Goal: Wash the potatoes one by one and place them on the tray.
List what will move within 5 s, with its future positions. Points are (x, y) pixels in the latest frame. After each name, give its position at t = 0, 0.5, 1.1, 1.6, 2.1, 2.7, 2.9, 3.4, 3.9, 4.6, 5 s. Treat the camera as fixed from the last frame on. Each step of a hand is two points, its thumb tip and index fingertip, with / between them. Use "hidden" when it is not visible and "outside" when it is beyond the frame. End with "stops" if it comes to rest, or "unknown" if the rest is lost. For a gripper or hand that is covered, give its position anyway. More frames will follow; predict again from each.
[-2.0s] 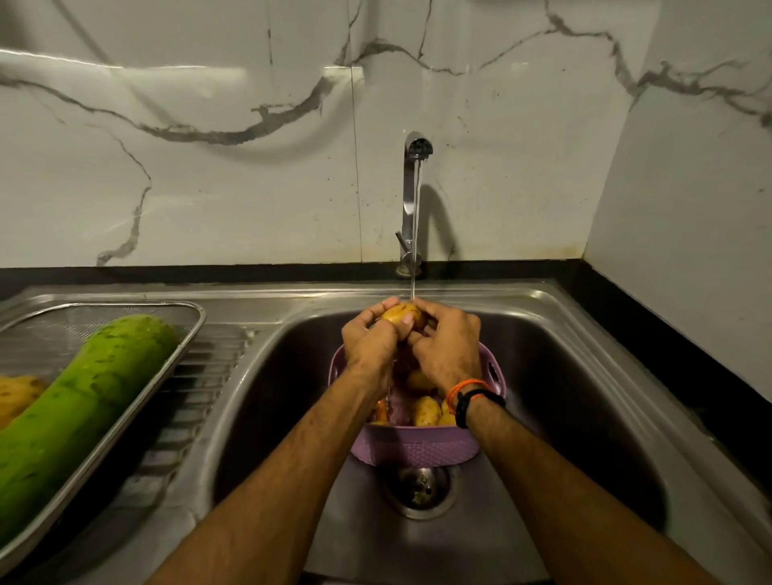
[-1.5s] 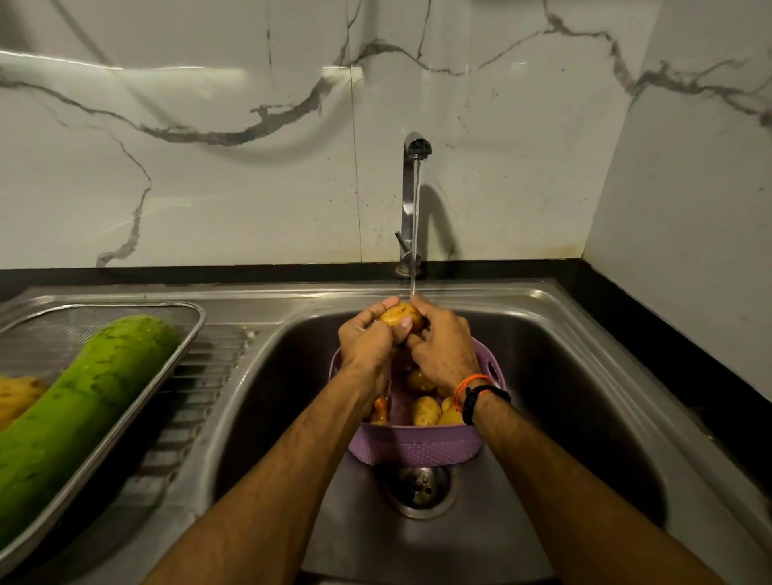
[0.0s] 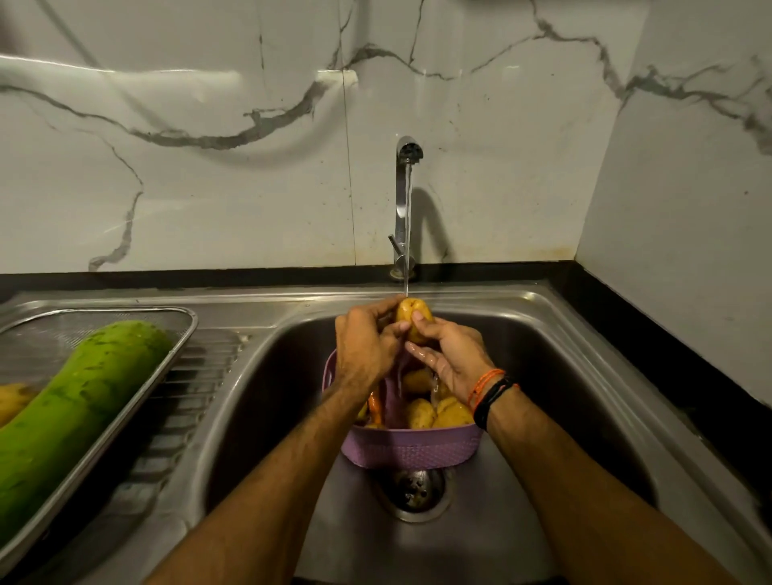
small yellow potato: (414, 315) (417, 316) (422, 316) (391, 316) (396, 310) (384, 312) (389, 312) (395, 312) (402, 325) (401, 333) (354, 372)
left hand: (405, 323)/(399, 295) (409, 326)/(408, 293) (408, 314)/(404, 313) (396, 329)/(402, 317) (405, 316)/(408, 312) (396, 325)/(400, 313) (400, 319)/(404, 314) (406, 324)/(413, 314) (364, 303)/(400, 315) (365, 301)/(396, 323) (388, 338)/(367, 348)
right hand: (410, 319)/(406, 315) (414, 318)/(411, 315) (414, 323)/(428, 302) (396, 317)/(398, 294) (390, 308)/(404, 287) (396, 304)/(396, 295) (395, 307)/(399, 294) (402, 304)/(408, 292) (439, 297)/(415, 309) (455, 307)/(430, 321) (394, 354)/(390, 372)

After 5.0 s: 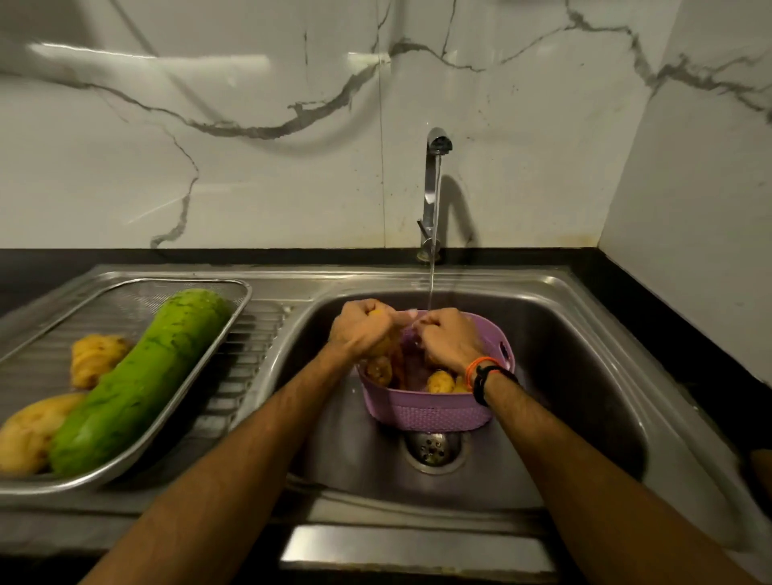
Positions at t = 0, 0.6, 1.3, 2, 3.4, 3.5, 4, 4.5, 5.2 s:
small yellow potato: (384, 341) (356, 311) (288, 315) hidden (44, 397) stops
oval yellow potato with dark spots: (440, 382) (440, 382) (440, 382) (440, 382) (440, 382) (440, 382) (431, 384) (437, 332) (433, 305)
left hand: (414, 311)/(395, 320) (365, 326)/(355, 312) (297, 334)/(280, 318) (70, 382)/(40, 364) (396, 366)/(381, 340) (403, 370)/(387, 346) (404, 372)/(392, 354) (401, 373)/(392, 356) (421, 311)/(435, 300)
right hand: (419, 327)/(415, 343) (384, 391)/(404, 384) (315, 352)/(320, 340) (95, 354)/(118, 326) (434, 359)/(437, 349) (435, 360)/(441, 352) (421, 378)/(426, 372) (422, 345)/(431, 314) (432, 323)/(437, 284)

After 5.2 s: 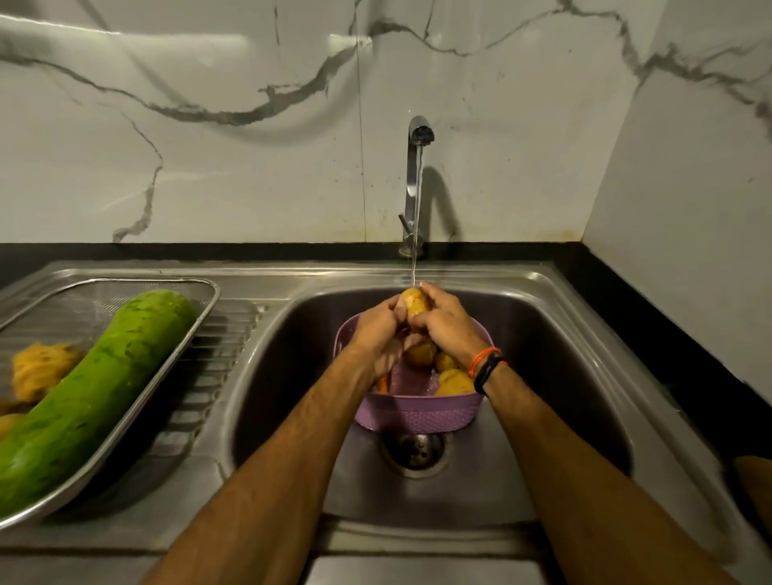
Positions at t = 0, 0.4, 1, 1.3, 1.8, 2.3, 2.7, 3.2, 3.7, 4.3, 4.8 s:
oval yellow potato with dark spots: (415, 304) (411, 297) (409, 298) (410, 299) (399, 296) (409, 297) (403, 292) (409, 293) (409, 295) stops
left hand: (403, 310)/(417, 299) (414, 299)/(409, 285) (409, 294)/(409, 283) (413, 297)/(416, 285) (404, 303)/(408, 285) (405, 294)/(407, 282) (400, 293)/(401, 279) (404, 295)/(405, 277) (409, 300)/(408, 279) (407, 308)/(414, 280) (413, 306)/(414, 285)
right hand: (414, 324)/(419, 282) (411, 319)/(420, 268) (407, 318)/(411, 269) (409, 319)/(413, 274) (405, 317)/(399, 286) (405, 313)/(412, 275) (402, 309)/(413, 272) (403, 309)/(420, 270) (408, 313)/(413, 275) (407, 324)/(405, 279) (408, 322)/(413, 270)

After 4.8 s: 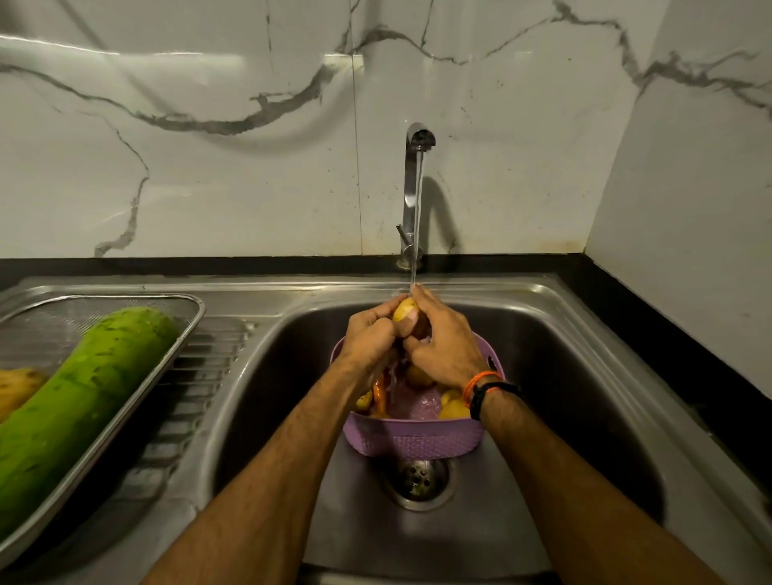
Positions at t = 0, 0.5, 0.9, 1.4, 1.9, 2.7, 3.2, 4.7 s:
left hand: (413, 322)/(414, 299) (406, 312)/(415, 293) (406, 311)/(408, 292) (407, 311)/(412, 301) (402, 312)/(407, 298) (407, 311)/(411, 299) (424, 299)/(409, 291) (402, 311)/(399, 291)

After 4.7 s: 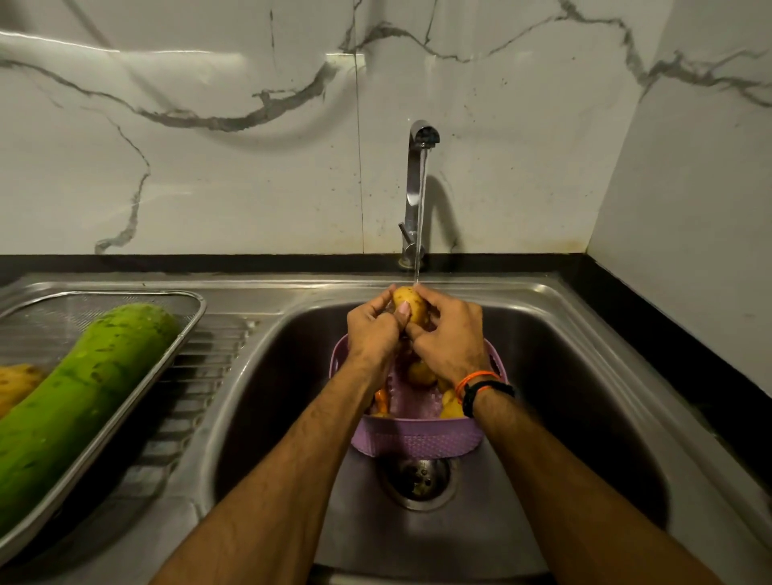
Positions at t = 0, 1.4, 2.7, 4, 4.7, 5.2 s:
left hand: (404, 309)/(401, 289) (418, 311)/(417, 290) (404, 308)/(411, 298) (401, 304)/(406, 300) stops
right hand: (405, 323)/(417, 280) (415, 333)/(407, 289) (406, 331)/(418, 281) (408, 324)/(410, 287) (409, 323)/(422, 290) (417, 301)/(421, 286)

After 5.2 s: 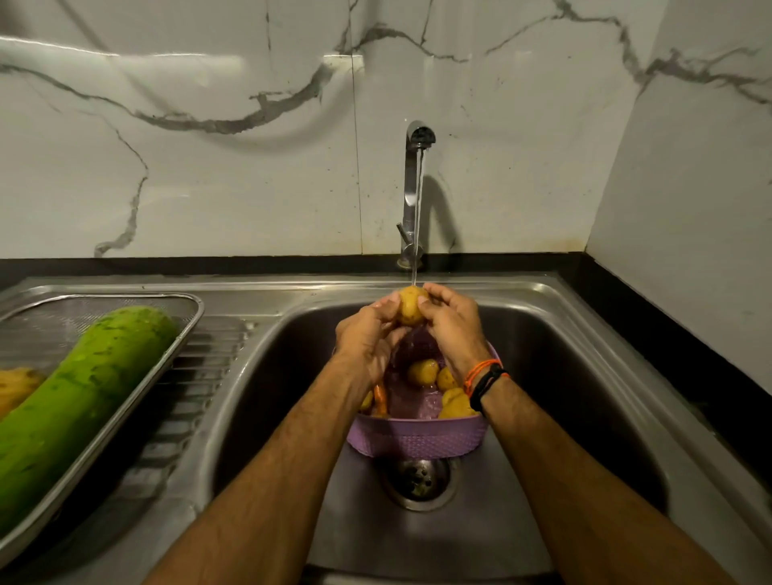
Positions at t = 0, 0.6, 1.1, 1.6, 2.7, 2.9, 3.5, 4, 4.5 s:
left hand: (400, 306)/(403, 303) (400, 322)/(398, 292) (403, 317)/(395, 288) (405, 321)/(399, 292) (413, 319)/(393, 285) (397, 328)/(395, 279) (406, 309)/(383, 278) (411, 314)/(390, 277) (415, 315)/(394, 278)
right hand: (415, 301)/(419, 286) (402, 307)/(411, 280) (404, 305)/(410, 282) (407, 308)/(412, 285) (390, 304)/(409, 284) (402, 300)/(410, 288) (398, 299)/(413, 279) stops

